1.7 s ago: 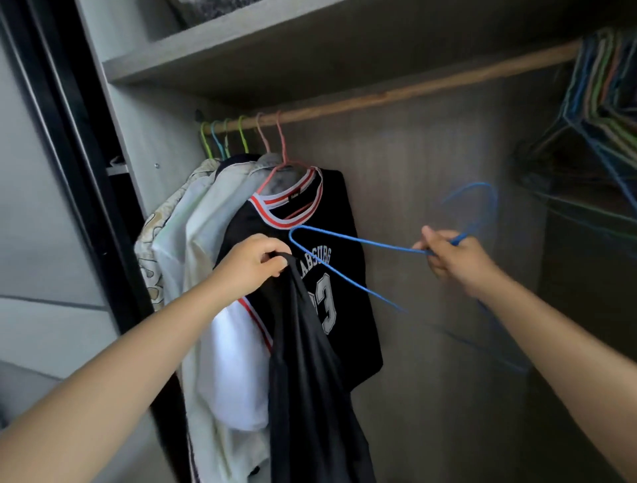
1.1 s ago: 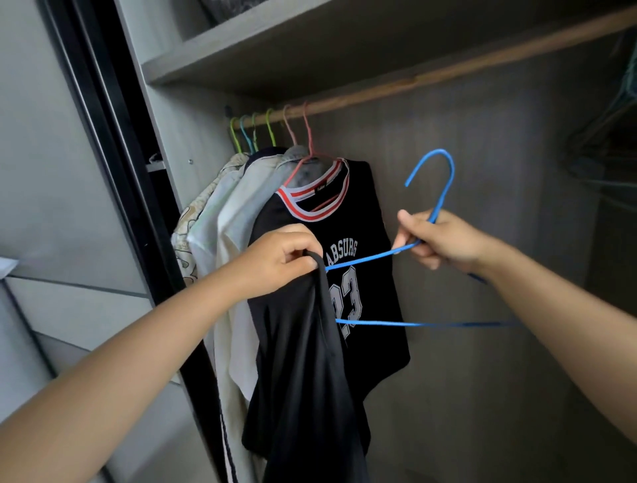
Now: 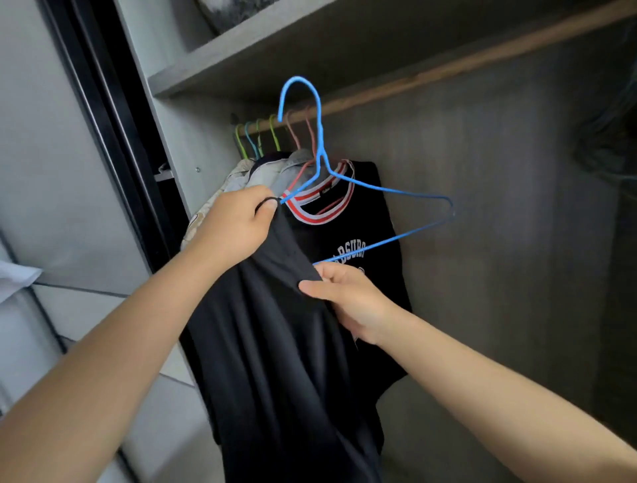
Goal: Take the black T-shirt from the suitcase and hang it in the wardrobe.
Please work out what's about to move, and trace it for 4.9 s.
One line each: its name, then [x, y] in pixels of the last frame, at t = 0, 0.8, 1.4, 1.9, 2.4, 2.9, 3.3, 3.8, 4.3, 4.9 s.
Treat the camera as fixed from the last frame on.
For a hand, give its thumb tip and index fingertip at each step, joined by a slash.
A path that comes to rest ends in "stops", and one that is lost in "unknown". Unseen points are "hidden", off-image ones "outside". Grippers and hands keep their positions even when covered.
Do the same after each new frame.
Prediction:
black T-shirt: [279, 359] [340, 348] [318, 357] [294, 364] [316, 356] [302, 380] [358, 372] [365, 334] [411, 333] [422, 339]
blue wire hanger: [328, 184] [244, 200] [298, 230] [238, 212] [196, 198] [256, 256] [306, 211] [335, 160] [385, 174] [367, 170]
left hand: [268, 191]/[274, 196] [220, 231]/[195, 257] [266, 249]/[211, 262] [213, 240]/[165, 266] [176, 232]/[185, 266] [231, 273]/[186, 304] [275, 234]/[230, 257] [226, 257]/[204, 273] [261, 269]/[253, 288] [305, 265]/[272, 233]
right hand: [291, 292]/[297, 288] [406, 219]/[451, 225] [423, 240]/[409, 249] [412, 268]/[428, 268] [448, 268]/[467, 266] [422, 299]/[428, 291] [366, 264]/[357, 257] [449, 198]/[486, 207] [520, 189]/[541, 209] [503, 197]/[542, 211]

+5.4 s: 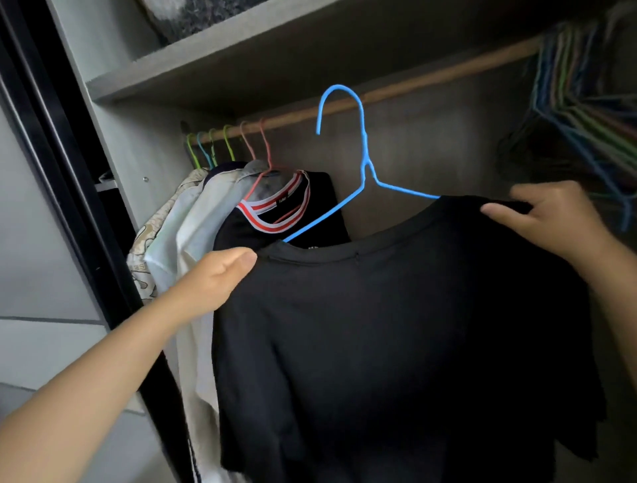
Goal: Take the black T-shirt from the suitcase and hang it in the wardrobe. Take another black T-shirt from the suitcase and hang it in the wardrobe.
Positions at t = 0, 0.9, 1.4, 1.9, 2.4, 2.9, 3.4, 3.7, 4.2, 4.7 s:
black T-shirt: [398, 344] [478, 332] [405, 330] [290, 257] [299, 240] [295, 265] [302, 235] stops
blue wire hanger: [367, 171] [378, 204] [352, 171] [276, 134] [281, 139] [285, 162] stops
left hand: [262, 254]/[239, 276] [357, 217]/[359, 235] [345, 179]/[360, 165] [275, 133]/[282, 135] [280, 147]/[280, 144] [281, 180]/[270, 172] [220, 244]/[217, 236] [96, 427]/[95, 415] unknown
right hand: [478, 210]/[516, 220] [494, 226]/[530, 245] [443, 188]/[461, 220] [392, 126]/[390, 100] [382, 134]/[373, 83] [372, 143]/[371, 89] [267, 243]/[273, 217] [186, 378]/[184, 340] outside unknown

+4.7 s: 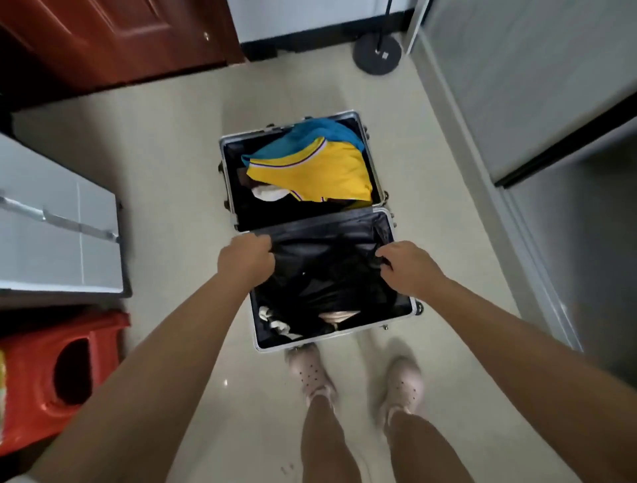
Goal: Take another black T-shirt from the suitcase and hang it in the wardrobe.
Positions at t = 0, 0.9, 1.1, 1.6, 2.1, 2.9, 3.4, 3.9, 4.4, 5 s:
faded black T-shirt: [323, 284] [307, 300] [308, 302] [331, 263] [371, 135] hidden hidden hidden hidden hidden
left hand: [264, 248]/[261, 248] [295, 312]/[291, 297] [294, 305]/[291, 302] [310, 255]/[303, 253] [341, 50]/[323, 61] unknown
right hand: [384, 261]/[378, 252] [320, 291]/[322, 283] [323, 288]/[325, 287] [360, 232]/[368, 243] [429, 75]/[439, 29] unknown

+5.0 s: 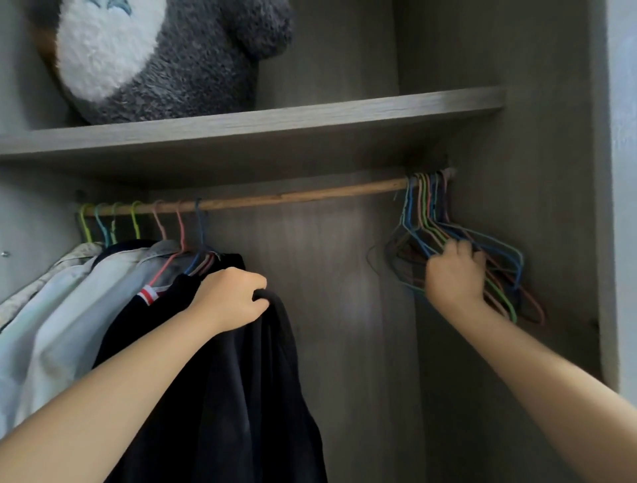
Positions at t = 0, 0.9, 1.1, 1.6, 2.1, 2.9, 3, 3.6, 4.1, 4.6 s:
faded black T-shirt: [249, 398] [284, 424] [274, 428] [242, 430] [220, 459] outside outside outside [169, 481] [185, 444]
mint green wire hanger: [403, 234] [403, 234] [403, 234] [396, 241] [322, 299] [323, 348] [324, 351] [284, 355] [259, 284] [251, 256]
left hand: [271, 288]/[255, 298] [300, 308]/[288, 308] [296, 305]/[284, 305] [244, 308]/[230, 311] [205, 320]/[196, 315] [149, 355]/[139, 350] [154, 368]/[149, 357] [224, 371]/[203, 363] [190, 304]/[157, 329] [182, 285]/[140, 305]
right hand: [442, 266]/[441, 259] [423, 286]/[425, 247] [416, 279]/[403, 251] [392, 244]/[391, 245] [349, 342]/[352, 343] [298, 336]/[305, 355] [322, 347]/[307, 357] [274, 327]/[278, 341] [241, 396]/[241, 367] [221, 410]/[210, 399]

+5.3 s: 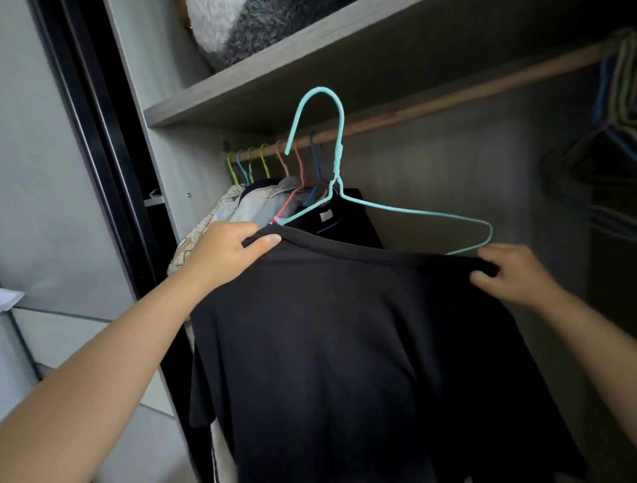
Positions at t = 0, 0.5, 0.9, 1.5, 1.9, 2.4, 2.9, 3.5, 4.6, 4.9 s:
faded black T-shirt: [353, 359] [360, 358] [373, 354] [390, 360] [389, 372] [468, 341] [495, 316] [357, 302] [354, 361] [354, 361]
mint green wire hanger: [336, 194] [359, 215] [332, 192] [331, 168] [327, 170] [427, 144] [388, 120] [321, 175] [298, 196] hidden
left hand: [275, 232]/[243, 252] [295, 245]/[287, 265] [273, 232]/[251, 255] [278, 214]/[256, 238] [285, 213]/[261, 240] [308, 239]/[289, 221] [274, 241]/[277, 223] [277, 234]/[275, 231] [67, 427]/[65, 403] outside
right hand: [471, 269]/[490, 277] [463, 233]/[463, 229] [413, 250]/[415, 238] [469, 220]/[459, 237] [469, 188]/[498, 225] [573, 178]/[609, 202] [457, 130]/[469, 127] [349, 197]/[349, 200] [206, 353]/[214, 331] outside

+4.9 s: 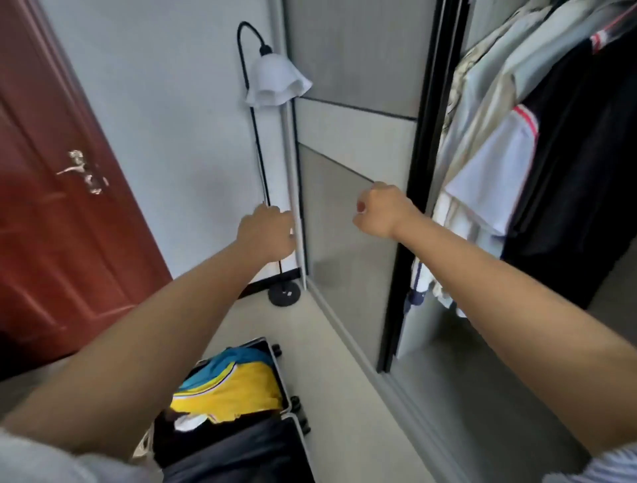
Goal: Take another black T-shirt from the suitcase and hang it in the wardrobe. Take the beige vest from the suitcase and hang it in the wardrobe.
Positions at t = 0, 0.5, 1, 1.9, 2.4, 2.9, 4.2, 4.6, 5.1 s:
beige vest with dark trim: hidden outside outside outside [194, 476] [165, 375] [138, 283] [58, 221] [41, 240]
left hand: [290, 230]/[285, 219] [97, 395]/[97, 396] outside outside [162, 480]/outside [99, 375]/[111, 367] [48, 117]/[17, 112] [44, 74]/[16, 74] outside
right hand: [357, 213]/[359, 205] [163, 367]/[175, 368] outside outside outside [215, 340]/[203, 347] [203, 123]/[247, 75] [8, 200]/[63, 163] [103, 133]/[74, 137]

